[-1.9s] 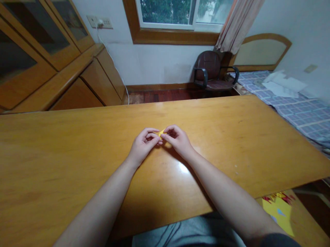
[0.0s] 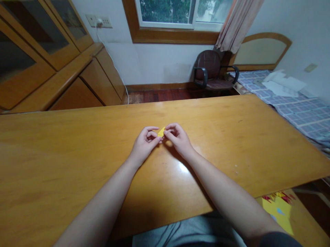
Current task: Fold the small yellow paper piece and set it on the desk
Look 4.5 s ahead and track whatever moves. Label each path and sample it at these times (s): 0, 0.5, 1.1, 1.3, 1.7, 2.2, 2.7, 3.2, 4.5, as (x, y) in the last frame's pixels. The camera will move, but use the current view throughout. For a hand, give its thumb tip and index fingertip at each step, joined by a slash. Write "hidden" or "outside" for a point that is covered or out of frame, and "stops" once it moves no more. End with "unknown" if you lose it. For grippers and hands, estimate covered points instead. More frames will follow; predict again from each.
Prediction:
left hand: (162, 138)/(158, 130) (162, 137)/(157, 130) (162, 138)/(158, 130) (162, 140)/(158, 130) (164, 138)/(161, 139) (163, 138)/(160, 141) (162, 138)/(158, 141) (160, 137)/(159, 138) (160, 136)/(159, 138)

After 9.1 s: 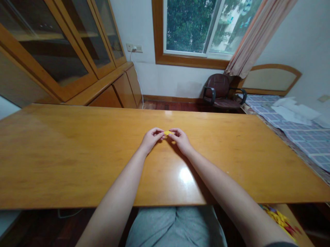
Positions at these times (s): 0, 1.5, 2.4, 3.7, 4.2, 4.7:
right hand: (169, 135)/(170, 132) (169, 134)/(168, 137) stops

